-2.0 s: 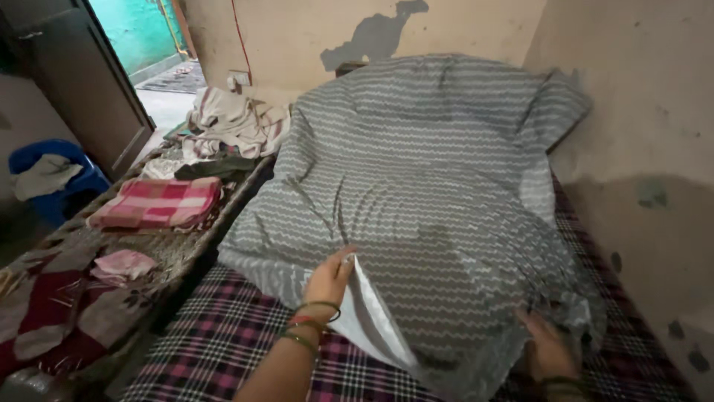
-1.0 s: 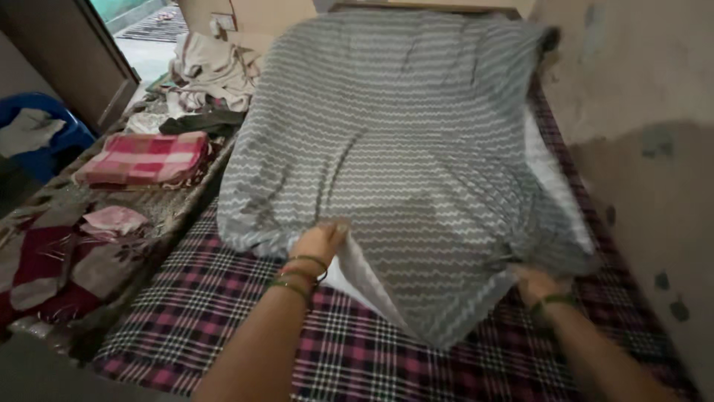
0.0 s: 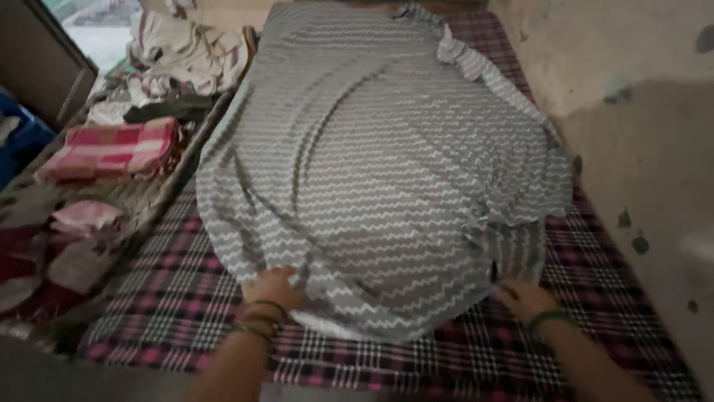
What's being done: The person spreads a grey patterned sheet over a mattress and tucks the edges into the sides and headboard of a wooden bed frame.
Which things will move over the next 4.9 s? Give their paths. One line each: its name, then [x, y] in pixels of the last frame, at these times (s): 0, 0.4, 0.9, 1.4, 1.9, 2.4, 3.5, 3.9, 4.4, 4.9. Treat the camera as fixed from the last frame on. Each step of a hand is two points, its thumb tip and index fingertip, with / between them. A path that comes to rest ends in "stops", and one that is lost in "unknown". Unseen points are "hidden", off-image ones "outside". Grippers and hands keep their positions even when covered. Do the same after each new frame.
grey zigzag-patterned sheet: [374, 168] [363, 145] [385, 148] [409, 137] [409, 128] [392, 132] [413, 139] [440, 147] [457, 146] [456, 157]
pink and black plaid mattress: [385, 360] [385, 360] [385, 360] [385, 360] [554, 217] [519, 233] [445, 258] stops
left hand: [302, 291]/[291, 270] [441, 268]/[429, 244] [502, 291]/[502, 258] [461, 266]/[459, 259] [481, 247]/[473, 222] [440, 232]/[432, 217] [501, 246]/[497, 241] [499, 251]/[496, 249] [510, 266]/[498, 262] [489, 264]/[474, 265]
right hand: [500, 288]/[500, 278] [490, 247]/[487, 246] [487, 218]/[494, 199] [548, 224]/[577, 215] [581, 200]/[603, 211] [539, 208]/[559, 204] [596, 257]/[627, 258] [619, 267]/[640, 247] [619, 303]/[637, 291] [594, 251]/[601, 236]

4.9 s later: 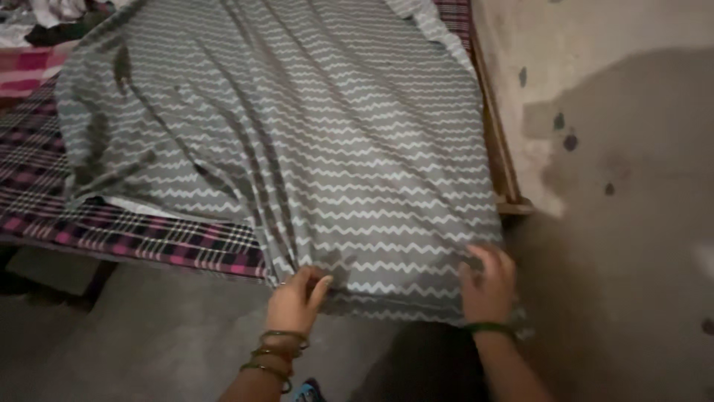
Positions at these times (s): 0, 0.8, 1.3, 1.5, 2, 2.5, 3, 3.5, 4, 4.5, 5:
grey zigzag-patterned sheet: [307, 140] [312, 122] [310, 116] [317, 121] [290, 134] [256, 133] [244, 126] [258, 135] [238, 147] [221, 133] [198, 126]
pink and black plaid mattress: [139, 234] [174, 217] outside stops
left hand: [330, 282]/[319, 280] [404, 232]/[396, 206] [420, 229]/[417, 217] [419, 222]/[420, 213] [435, 232]/[431, 226] [333, 224]/[319, 202] [181, 230]/[138, 231] [182, 239]/[179, 247] [189, 251]/[166, 253] [150, 239]/[138, 245] [134, 209]/[148, 219]
right hand: [473, 269]/[483, 251] [517, 209]/[516, 232] [472, 218]/[467, 226] [481, 213]/[485, 212] [510, 222]/[503, 203] [396, 185]/[400, 167] [315, 217]/[315, 202] [317, 261]/[314, 222] [330, 241]/[332, 238] [215, 215]/[220, 209] [160, 228]/[156, 210]

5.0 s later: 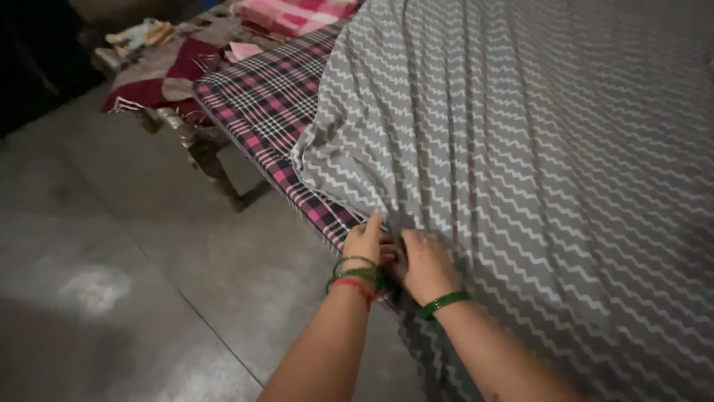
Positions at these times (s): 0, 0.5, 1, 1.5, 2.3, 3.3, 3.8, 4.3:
grey zigzag-patterned sheet: [513, 168] [509, 166] [505, 158] [506, 166] [516, 141] [442, 146] [469, 142] [459, 151]
left hand: [377, 212]/[377, 220] [301, 223]/[292, 227] [370, 208]/[345, 210] [370, 205]/[346, 207] [390, 262]/[398, 234] [216, 185]/[225, 184] [322, 220]/[321, 212] [328, 190]/[318, 192]
right hand: [399, 261]/[405, 237] [368, 283]/[359, 272] [396, 272]/[406, 232] [395, 209]/[407, 184] [386, 197]/[407, 171] [380, 229]/[372, 244] [392, 225]/[390, 209] [330, 220]/[337, 185]

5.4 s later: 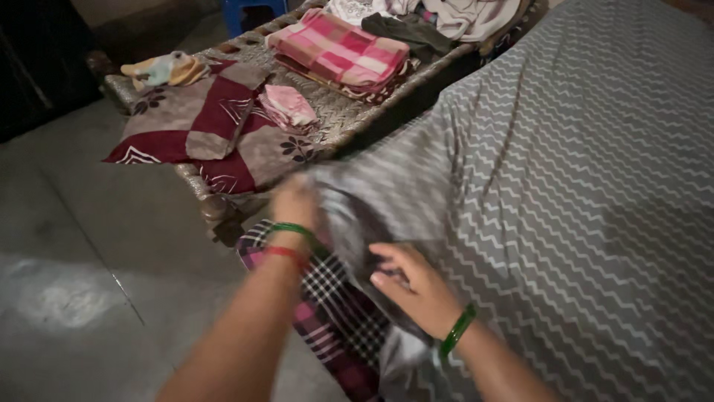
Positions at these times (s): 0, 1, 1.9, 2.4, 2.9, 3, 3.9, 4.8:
grey zigzag-patterned sheet: [547, 207] [483, 216] [511, 242] [549, 247] [596, 252] [597, 260] [606, 287] [688, 336]
left hand: [318, 193]/[314, 193] [260, 234]/[254, 233] [324, 234]/[308, 238] [463, 328]/[464, 307] [491, 324]/[504, 318] [493, 319]/[508, 313] outside outside
right hand: [380, 272]/[381, 257] [376, 298]/[381, 269] [382, 319]/[391, 316] [491, 343]/[487, 331] [546, 374]/[551, 368] [554, 368]/[556, 366] outside outside

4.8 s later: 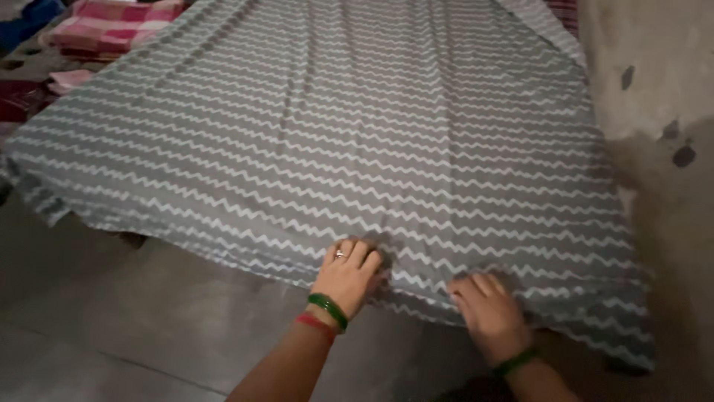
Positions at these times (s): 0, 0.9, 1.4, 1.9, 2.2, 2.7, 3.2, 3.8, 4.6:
grey zigzag-patterned sheet: [357, 151] [388, 149] [372, 147] [380, 164] [381, 171] [366, 165] [351, 140] [355, 147] [307, 144]
left hand: [380, 275]/[379, 258] [470, 292]/[477, 276] [482, 283]/[488, 265] [492, 282]/[493, 268] [480, 269]/[482, 264] [491, 340]/[497, 322] [414, 278]/[404, 276] [408, 282]/[400, 282] [245, 301]/[243, 305]
right hand: [462, 301]/[459, 295] [585, 344]/[588, 337] [591, 331]/[587, 336] [576, 291]/[577, 277] [586, 290]/[588, 290] [589, 300]/[596, 283] [559, 339]/[564, 334] [468, 271]/[475, 234] [339, 265]/[344, 228]

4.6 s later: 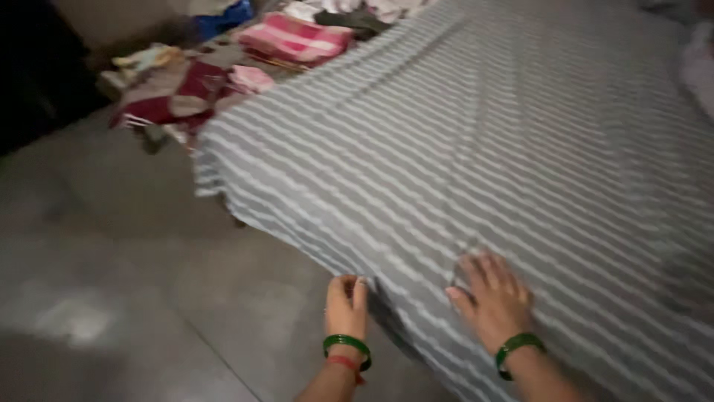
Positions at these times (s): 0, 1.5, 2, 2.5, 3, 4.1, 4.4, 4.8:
grey zigzag-patterned sheet: [480, 168] [407, 97] [407, 94] [388, 83] [373, 52] [410, 104] [429, 99] [452, 109]
left hand: [361, 279]/[354, 281] [281, 137]/[278, 153] [315, 162]/[314, 175] [287, 153]/[291, 167] [297, 112]/[295, 104] [378, 147]/[381, 122] [403, 133]/[405, 109] [442, 127]/[442, 102]
right hand: [453, 290]/[471, 259] [368, 160]/[382, 142] [355, 110]/[350, 94] [353, 111]/[353, 108] [394, 119]/[405, 117] [484, 182]/[488, 193] [496, 166]/[504, 176] [585, 191]/[588, 204]

